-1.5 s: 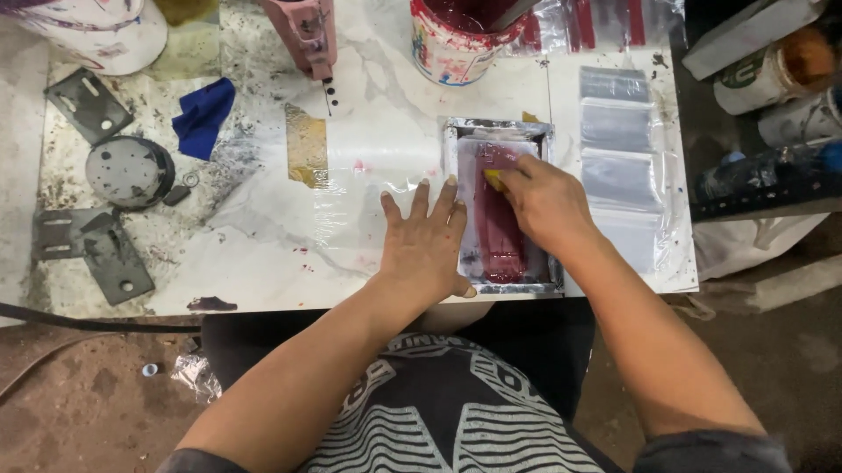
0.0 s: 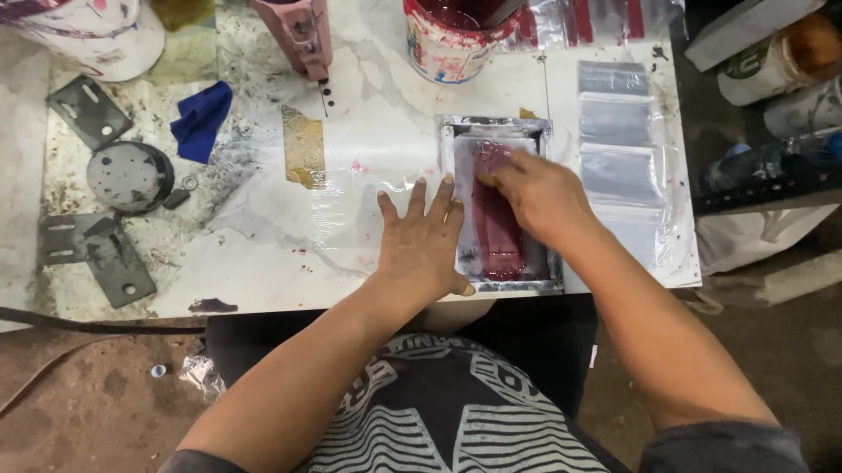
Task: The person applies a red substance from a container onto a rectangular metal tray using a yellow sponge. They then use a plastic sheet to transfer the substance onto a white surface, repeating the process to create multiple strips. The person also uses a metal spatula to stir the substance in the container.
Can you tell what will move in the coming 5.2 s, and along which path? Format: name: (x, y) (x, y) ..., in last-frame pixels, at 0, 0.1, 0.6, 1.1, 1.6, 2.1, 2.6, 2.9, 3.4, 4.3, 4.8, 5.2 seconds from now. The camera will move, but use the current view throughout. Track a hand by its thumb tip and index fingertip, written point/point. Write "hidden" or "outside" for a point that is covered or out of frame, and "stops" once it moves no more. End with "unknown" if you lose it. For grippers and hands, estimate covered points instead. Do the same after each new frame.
yellow sponge squeegee: (488, 177) (494, 212) (503, 257) (505, 213) (491, 164) (504, 254) (504, 262) (509, 249) (508, 257) (512, 275) stops
left hand: (468, 290)/(457, 207) (468, 291)/(457, 208) (469, 291)/(458, 209) (469, 291)/(459, 208) (468, 290)/(457, 207) (469, 291)/(458, 208) (469, 291)/(459, 209) (471, 291)/(460, 209) (470, 290)/(460, 209) (467, 289)/(459, 208) (477, 271)/(458, 205) (464, 227)/(450, 208)
right hand: (495, 182)/(494, 181) (503, 215)/(500, 213) (520, 265)/(512, 263) (518, 220)/(516, 210) (501, 169)/(500, 167) (521, 267)/(511, 261) (514, 280)/(510, 269) (517, 261)/(516, 247) (516, 269)/(514, 259) (521, 293)/(524, 265) (575, 240)/(571, 224) (572, 247)/(563, 234)

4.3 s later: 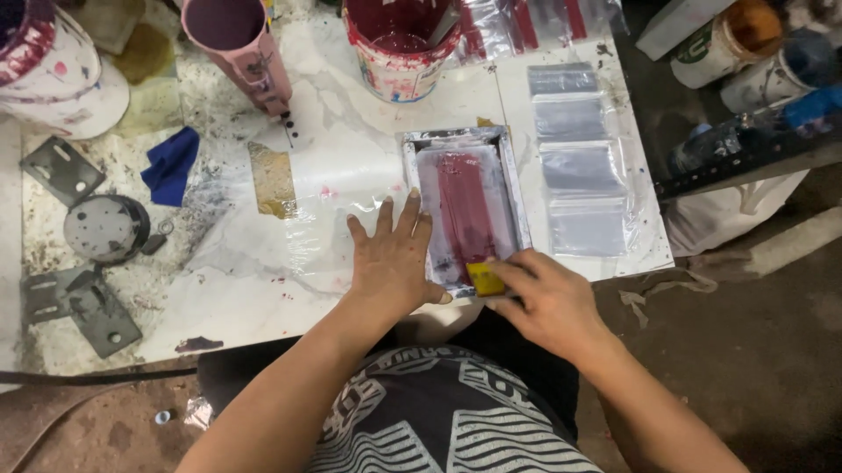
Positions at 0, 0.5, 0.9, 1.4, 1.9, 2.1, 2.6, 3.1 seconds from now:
left hand: (442, 297)/(426, 219) (449, 278)/(425, 217) (434, 237)/(420, 220) (433, 230)/(419, 222) (428, 236)/(412, 239) (426, 238)/(411, 247) stops
right hand: (495, 295)/(494, 267) (544, 237)/(538, 222) (542, 244)/(531, 232) (556, 249)/(533, 240) stops

